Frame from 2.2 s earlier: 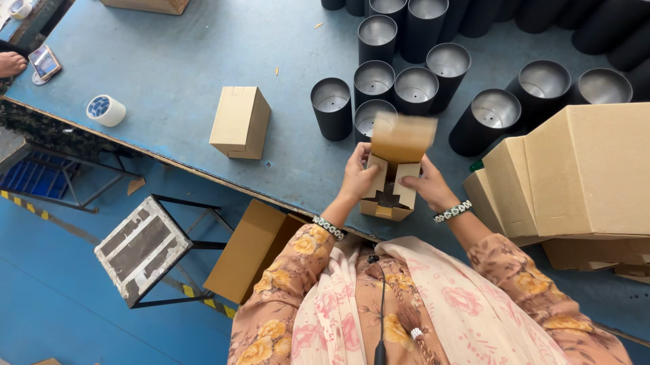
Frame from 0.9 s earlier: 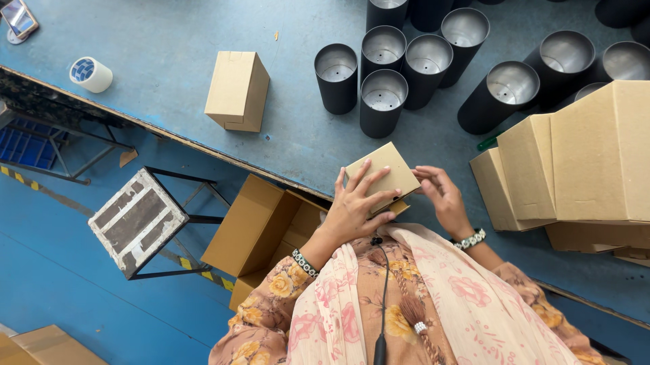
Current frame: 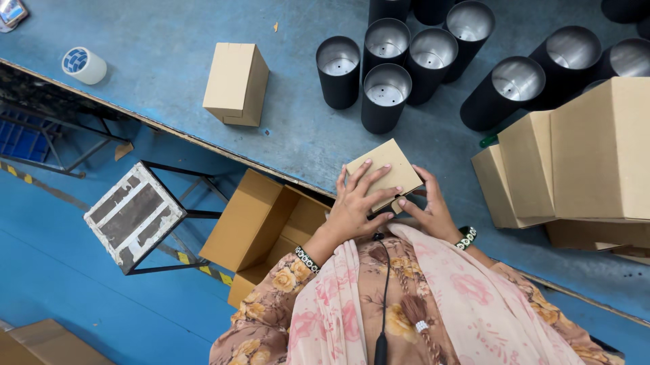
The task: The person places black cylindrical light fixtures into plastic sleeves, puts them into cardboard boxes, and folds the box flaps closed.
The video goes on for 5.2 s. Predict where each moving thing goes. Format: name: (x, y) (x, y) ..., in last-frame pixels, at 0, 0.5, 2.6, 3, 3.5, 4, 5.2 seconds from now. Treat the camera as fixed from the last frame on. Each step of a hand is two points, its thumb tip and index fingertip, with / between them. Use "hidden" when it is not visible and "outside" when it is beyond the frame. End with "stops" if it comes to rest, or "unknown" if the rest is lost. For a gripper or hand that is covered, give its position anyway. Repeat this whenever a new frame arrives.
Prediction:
small cardboard box: (236, 84) (236, 84) (232, 98) (311, 146) (422, 183) (425, 195) (426, 191)
left hand: (393, 217)/(400, 192) (400, 213)/(400, 192) (249, 123)/(210, 96) (306, 178)/(275, 156) (382, 198)/(375, 162) (410, 191)/(404, 161) (389, 174)/(396, 170)
right hand: (401, 201)/(414, 167) (401, 204)/(414, 166) (528, 198)/(567, 164) (435, 214)/(449, 176) (428, 216)/(417, 147) (426, 227)/(418, 164) (561, 227)/(578, 225)

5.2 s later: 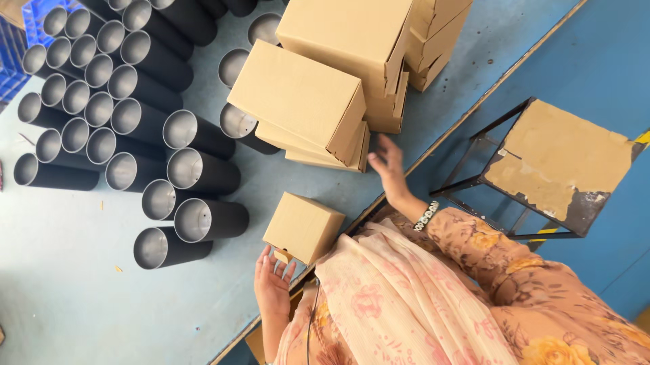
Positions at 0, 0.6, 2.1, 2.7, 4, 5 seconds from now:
small cardboard box: (303, 228) (303, 228) (291, 236) (299, 232) (258, 247) (258, 241)
black cylindrical light fixture: hidden hidden hidden hidden (242, 266) (250, 247)
clear plastic sleeve: hidden hidden hidden hidden (245, 252) (249, 239)
left hand: (265, 259)/(270, 246) (265, 262)/(271, 252) (267, 265)/(263, 255) (282, 274)/(275, 264) (215, 264)/(219, 264) (256, 252)/(251, 248)
right hand: (373, 153)/(383, 134) (402, 119)/(397, 105) (273, 279)/(256, 252) (263, 228)/(245, 218) (291, 281)/(254, 269) (281, 254)/(273, 244)

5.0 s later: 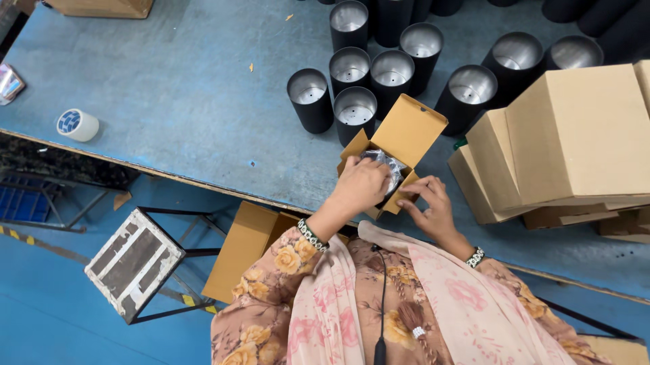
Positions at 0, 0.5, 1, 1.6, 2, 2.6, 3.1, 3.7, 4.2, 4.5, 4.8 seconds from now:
small cardboard box: (384, 174) (382, 175) (384, 172) (376, 162) (383, 173) (398, 183) (398, 183) (398, 183) (394, 181) stops
black cylindrical light fixture: (382, 172) (380, 173) (381, 169) (371, 158) (364, 141) (305, 129) (316, 140) (319, 127) stops
clear plastic sleeve: (387, 167) (386, 167) (388, 164) (376, 160) (372, 161) (388, 174) (388, 185) (395, 189) hidden hidden hidden
left hand: (385, 181)/(384, 174) (392, 173)/(386, 171) (389, 189)/(378, 183) (370, 183)/(370, 177) (360, 172)/(357, 164) (291, 161)/(280, 142) (316, 154)/(313, 150) (357, 153)/(356, 140) (379, 177)/(368, 145) (366, 203)/(354, 163) (373, 195)/(376, 177)
right hand: (398, 204)/(404, 191) (400, 198)/(409, 183) (387, 219)/(439, 166) (371, 198)/(400, 143) (375, 207)/(408, 144) (413, 190)/(404, 155) (406, 190)/(405, 189) (470, 173)/(467, 160) (407, 169)/(428, 141) (403, 176)/(399, 166) (413, 207)/(396, 174)

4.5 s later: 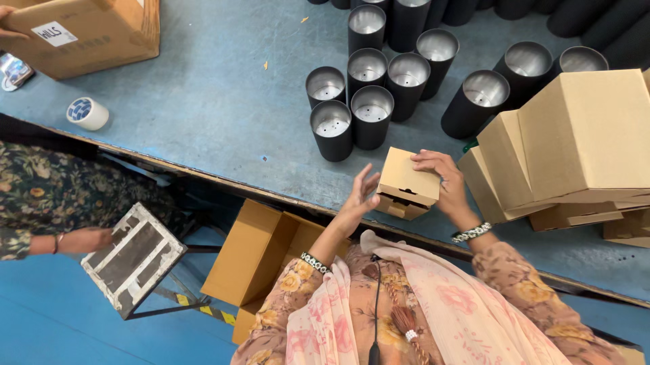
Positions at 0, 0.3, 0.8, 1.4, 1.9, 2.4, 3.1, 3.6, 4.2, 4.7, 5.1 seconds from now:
small cardboard box: (408, 184) (408, 184) (408, 182) (407, 185) (409, 185) (410, 183) (413, 179) (419, 179) stops
left hand: (384, 202)/(369, 163) (391, 194)/(394, 176) (392, 192)/(392, 177) (391, 205)/(389, 185) (402, 205)/(389, 183) (405, 208)/(390, 181) (405, 208)/(396, 181) (407, 208)/(400, 180) (409, 209)/(402, 185) (407, 206)/(400, 182) (406, 206)/(397, 199)
right hand: (419, 176)/(416, 166) (431, 206)/(415, 173) (419, 199)/(416, 186) (413, 211)/(413, 199) (404, 214)/(415, 200) (402, 217)/(414, 198) (409, 210)/(420, 194) (413, 210)/(423, 194) (417, 211)/(421, 194) (414, 212)/(418, 204) (410, 212)/(421, 198)

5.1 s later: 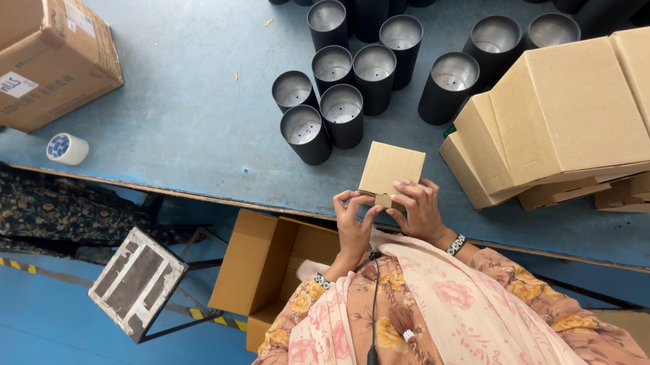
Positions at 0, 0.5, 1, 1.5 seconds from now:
left hand: (380, 207)/(370, 201) (379, 201)/(374, 201) (383, 195)/(382, 175) (372, 193)/(355, 174)
right hand: (385, 212)/(393, 197) (384, 211)/(386, 195) (387, 198)/(391, 188) (502, 234)/(499, 230)

